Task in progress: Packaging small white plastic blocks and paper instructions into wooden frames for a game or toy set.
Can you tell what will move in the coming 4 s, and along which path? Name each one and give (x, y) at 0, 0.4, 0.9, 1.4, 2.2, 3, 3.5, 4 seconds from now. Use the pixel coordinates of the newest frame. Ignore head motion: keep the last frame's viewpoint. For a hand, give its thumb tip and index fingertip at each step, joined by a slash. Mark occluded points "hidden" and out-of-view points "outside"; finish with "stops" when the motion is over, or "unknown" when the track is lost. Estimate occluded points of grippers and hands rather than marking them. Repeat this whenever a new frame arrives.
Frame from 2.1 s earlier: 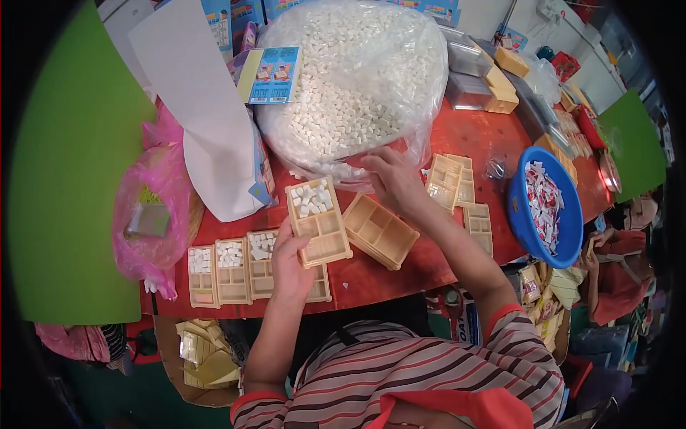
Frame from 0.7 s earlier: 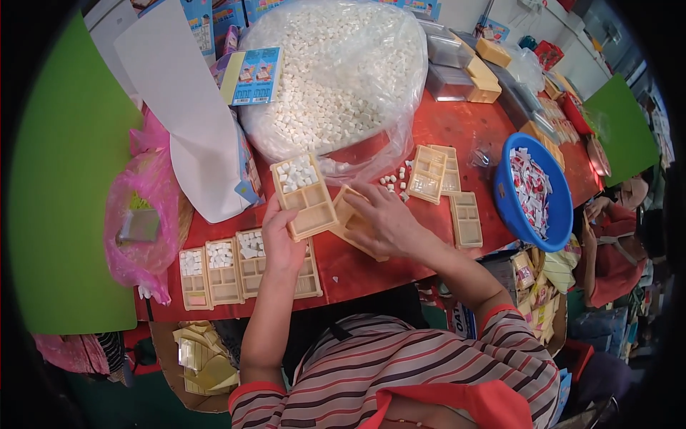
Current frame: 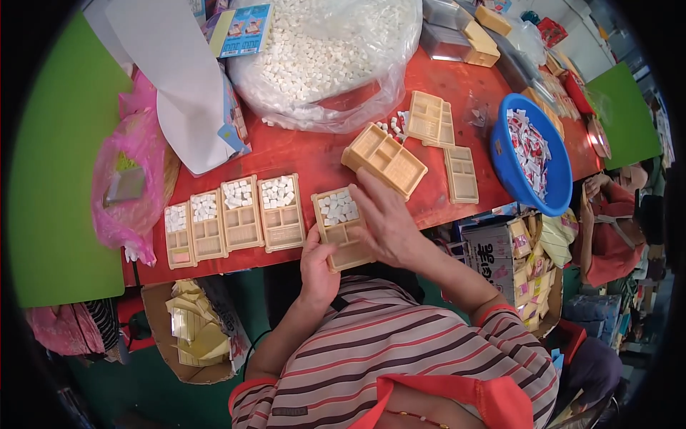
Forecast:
beige compartment tray: (343, 228) (340, 230) (326, 213) (321, 213) (314, 211) (320, 214) stops
left hand: (334, 243)/(333, 215) (332, 242)/(333, 218) (324, 264)/(311, 241) (283, 221)/(264, 186) (259, 228)/(239, 198) (296, 225)/(283, 187) (304, 213)/(297, 181) (300, 201)/(292, 177)
right hand: (356, 229)/(355, 188) (347, 240)/(342, 211) (333, 220)/(327, 194) (313, 229)/(313, 188) (293, 235)/(282, 196) (311, 241)/(311, 198) (315, 222)/(319, 183) (363, 191)/(365, 167)

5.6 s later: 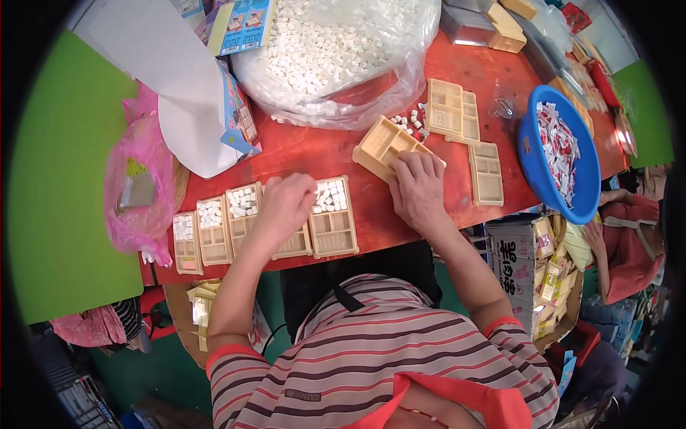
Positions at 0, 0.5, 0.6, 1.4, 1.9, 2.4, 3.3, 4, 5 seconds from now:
stack of beige trays: (397, 154) (395, 155) (395, 155) (394, 156) (397, 162) (399, 164) (407, 168) (413, 169) (415, 179)
left hand: (314, 189)/(310, 186) (306, 207)/(305, 197) (303, 210)/(303, 196) (348, 236)/(332, 191) (342, 231)/(327, 188) (351, 215)/(342, 174) (354, 196)/(351, 159) (353, 193)/(348, 155) (287, 106)/(289, 86)
right hand: (393, 177)/(393, 163) (391, 183)/(391, 163) (392, 183)/(392, 163) (395, 181)/(395, 166) (396, 178)/(398, 175) (396, 184)/(397, 174) (409, 177)/(415, 168) (417, 181)/(419, 173) (338, 74)/(330, 64)

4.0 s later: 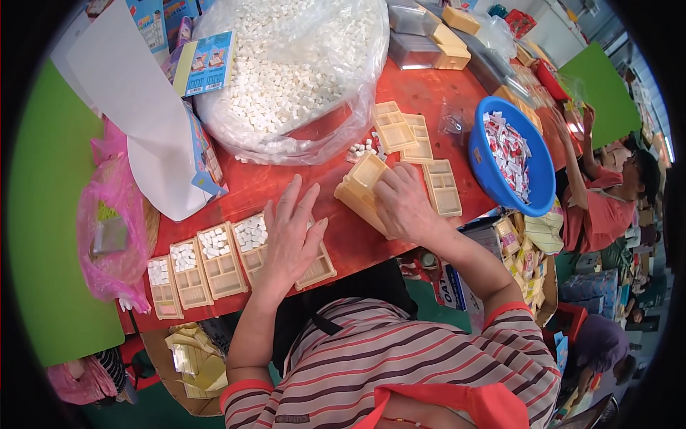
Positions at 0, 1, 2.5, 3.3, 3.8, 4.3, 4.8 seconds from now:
stack of beige trays: (374, 193) (377, 202) (377, 202) (377, 202) (377, 202) (396, 190) (410, 188)
beige compartment tray: hidden (269, 135) (282, 134) (295, 160) (291, 192) (348, 250) (365, 247)
left hand: (321, 222)/(313, 186) (252, 143)/(252, 123) (271, 143)/(266, 122) (278, 164)/(269, 140) (279, 217)/(267, 184) (333, 273)/(323, 236) (353, 261)/(342, 236)
right hand: (379, 203)/(380, 196) (297, 109)/(288, 99) (280, 113)/(272, 110) (272, 142)/(276, 135) (327, 153)/(318, 132) (401, 217)/(402, 177) (382, 246)/(380, 218)

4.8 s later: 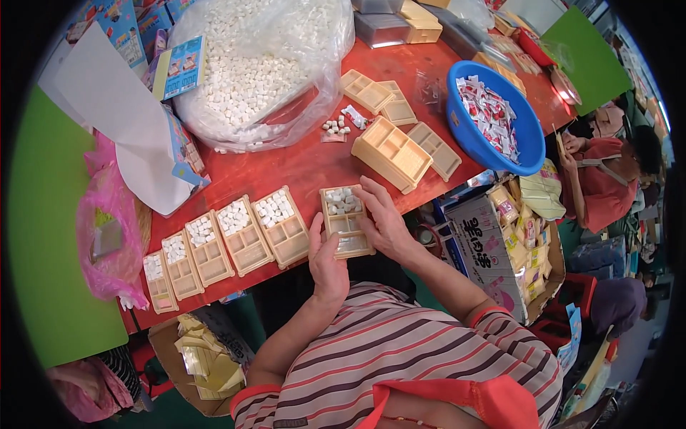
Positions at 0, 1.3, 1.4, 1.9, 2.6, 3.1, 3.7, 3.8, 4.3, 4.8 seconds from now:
beige compartment tray: (347, 221) (324, 204) stops
beige compartment tray: (367, 91) (367, 91) (367, 91) (367, 91) (382, 87) (297, 99) (236, 144) (244, 138) (258, 112) (258, 115)
left hand: (334, 235)/(323, 212) (321, 229)/(311, 192) (320, 228)/(311, 190) (341, 225)/(330, 185) (341, 228)/(335, 187) (295, 138)/(282, 102) (233, 157)/(234, 141) (240, 149)/(243, 132) (253, 118)/(255, 105) (252, 125)/(253, 108)
right hand: (363, 218)/(358, 190) (326, 231)/(324, 187) (325, 232)/(323, 188) (349, 203)/(343, 169) (383, 110)/(381, 105) (328, 84)/(319, 92) (251, 103)/(242, 97) (252, 97)/(247, 93) (253, 100)/(242, 98) (265, 82)/(257, 77)

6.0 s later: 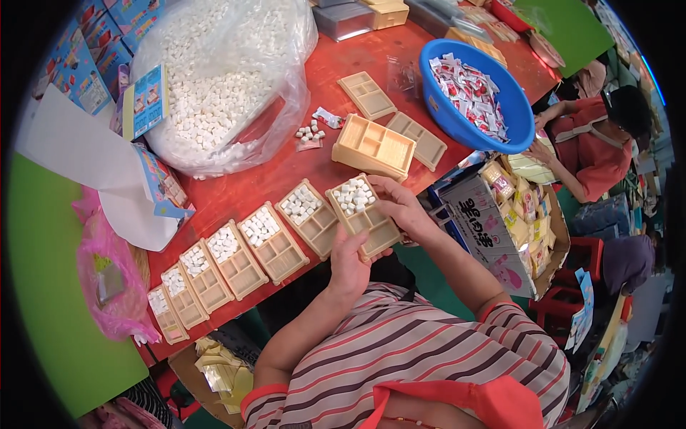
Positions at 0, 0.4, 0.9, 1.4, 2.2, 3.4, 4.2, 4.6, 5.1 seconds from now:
beige compartment tray: (363, 216) (362, 206) (349, 207) stops
beige compartment tray: (418, 140) (418, 140) (418, 140) (418, 140) (411, 133) (315, 206) (225, 149) (237, 140) (234, 141)
left hand: (364, 230)/(363, 208) (356, 237)/(353, 216) (342, 256)/(334, 234) (340, 273)/(341, 251) (341, 254)/(343, 226) (292, 195)/(310, 171) (210, 156)/(212, 140) (221, 146)/(221, 130) (221, 155)/(219, 134)
right hand: (373, 201)/(364, 181) (375, 199)/(362, 175) (365, 198)/(363, 174) (333, 233)/(331, 188) (427, 156)/(426, 145) (359, 198)/(311, 180) (231, 103)/(221, 97) (224, 124)/(210, 122) (224, 102)/(211, 98)

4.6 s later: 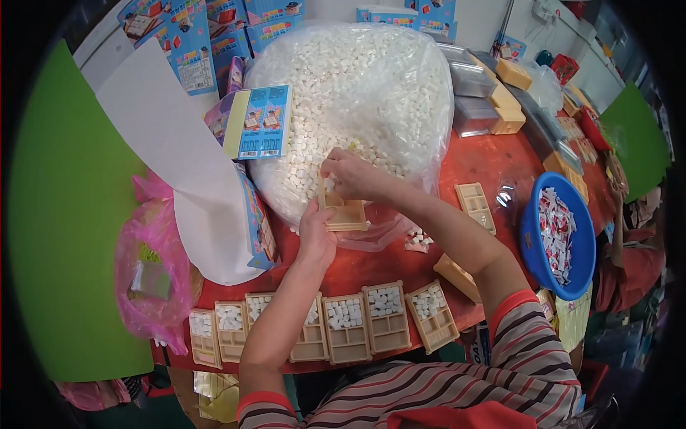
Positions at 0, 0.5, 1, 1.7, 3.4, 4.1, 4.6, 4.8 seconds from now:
beige compartment tray: (342, 203) (342, 207) (351, 235) (353, 237) (370, 334) (344, 323) (331, 327) (297, 338)
left hand: (332, 210)/(333, 189) (333, 222)/(335, 196) (341, 255)/(341, 225) (342, 254)/(343, 227) (356, 357)/(359, 327) (331, 347)/(330, 316) (318, 353)/(316, 322) (291, 363)/(286, 335)
right hand: (337, 183)/(323, 174) (349, 165)/(337, 153) (350, 196)/(337, 186) (339, 200)/(338, 191) (378, 327)/(370, 319) (351, 309)/(342, 298) (365, 294)/(363, 290) (365, 302)/(364, 296)

